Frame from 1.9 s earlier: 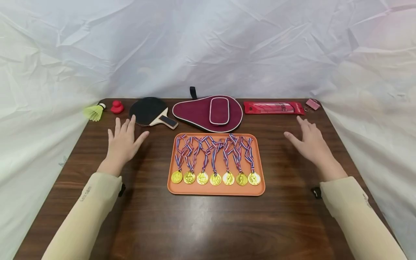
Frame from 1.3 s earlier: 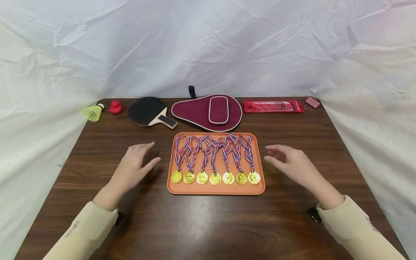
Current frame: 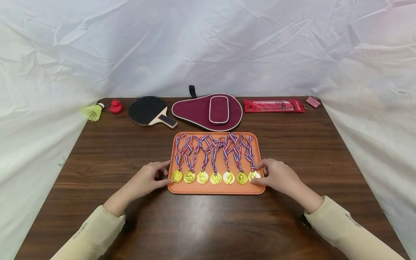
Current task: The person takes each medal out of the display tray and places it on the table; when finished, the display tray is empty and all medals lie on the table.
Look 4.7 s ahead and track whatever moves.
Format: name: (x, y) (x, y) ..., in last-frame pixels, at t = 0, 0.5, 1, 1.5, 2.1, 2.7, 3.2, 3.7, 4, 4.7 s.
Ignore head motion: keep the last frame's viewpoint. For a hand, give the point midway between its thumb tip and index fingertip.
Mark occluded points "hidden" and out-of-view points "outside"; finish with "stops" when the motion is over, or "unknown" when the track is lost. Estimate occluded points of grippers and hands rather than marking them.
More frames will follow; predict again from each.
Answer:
gold medal with striped ribbon: (254, 177) (254, 176) (255, 174) (266, 157) (273, 141) (270, 154) stops
right hand: (256, 177) (256, 178) (258, 172) (271, 156) (278, 139) (275, 152) (275, 152) (277, 148) (267, 157) (248, 177)

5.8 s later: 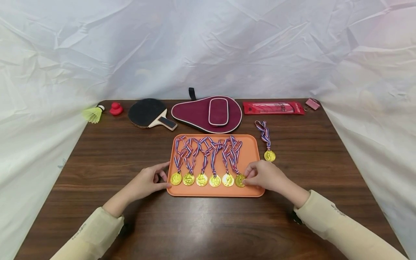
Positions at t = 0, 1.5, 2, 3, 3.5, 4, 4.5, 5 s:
gold medal with striped ribbon: (240, 181) (276, 133) (285, 132) (284, 157) stops
right hand: (247, 182) (285, 133) (295, 133) (293, 158) (292, 155) (268, 159) (240, 176) (232, 179)

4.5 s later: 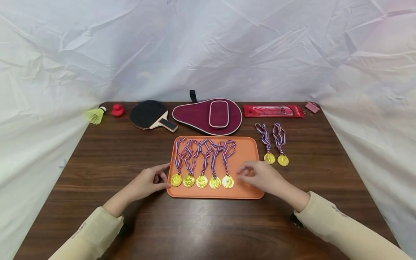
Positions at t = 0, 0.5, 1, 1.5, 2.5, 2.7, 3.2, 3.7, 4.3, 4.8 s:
gold medal with striped ribbon: (228, 182) (227, 182) (227, 182) (229, 182) (252, 159) (261, 151) (290, 136) (307, 136) (305, 153) (300, 160)
right hand: (240, 177) (232, 180) (231, 182) (233, 181) (258, 158) (268, 150) (298, 135) (316, 135) (313, 153) (308, 159)

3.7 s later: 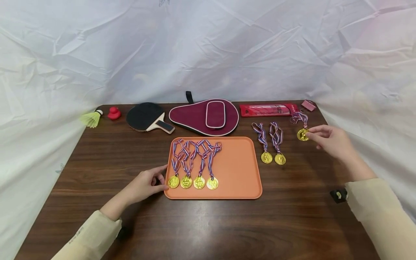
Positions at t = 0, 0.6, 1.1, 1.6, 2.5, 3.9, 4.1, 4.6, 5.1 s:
gold medal with striped ribbon: (303, 134) (302, 152) (297, 159) stops
right hand: (312, 133) (309, 151) (305, 157) (306, 157) (303, 150) (222, 184) (218, 183) stops

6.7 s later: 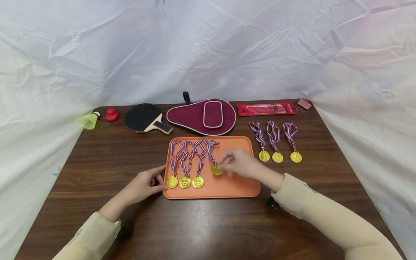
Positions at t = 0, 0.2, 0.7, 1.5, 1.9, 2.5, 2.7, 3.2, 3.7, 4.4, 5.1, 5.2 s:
gold medal with striped ribbon: (217, 169) (222, 163) (245, 152) (299, 131) (312, 133) (314, 144) (314, 152) (313, 158) stops
right hand: (221, 167) (226, 161) (250, 150) (308, 131) (323, 133) (322, 143) (323, 150) (320, 158) (320, 159) (307, 149) (255, 154) (254, 153)

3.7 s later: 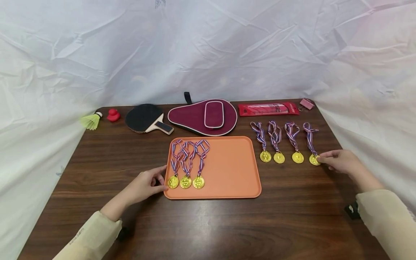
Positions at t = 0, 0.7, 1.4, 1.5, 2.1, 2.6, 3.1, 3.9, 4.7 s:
right hand: (322, 160) (309, 149) (256, 155) stops

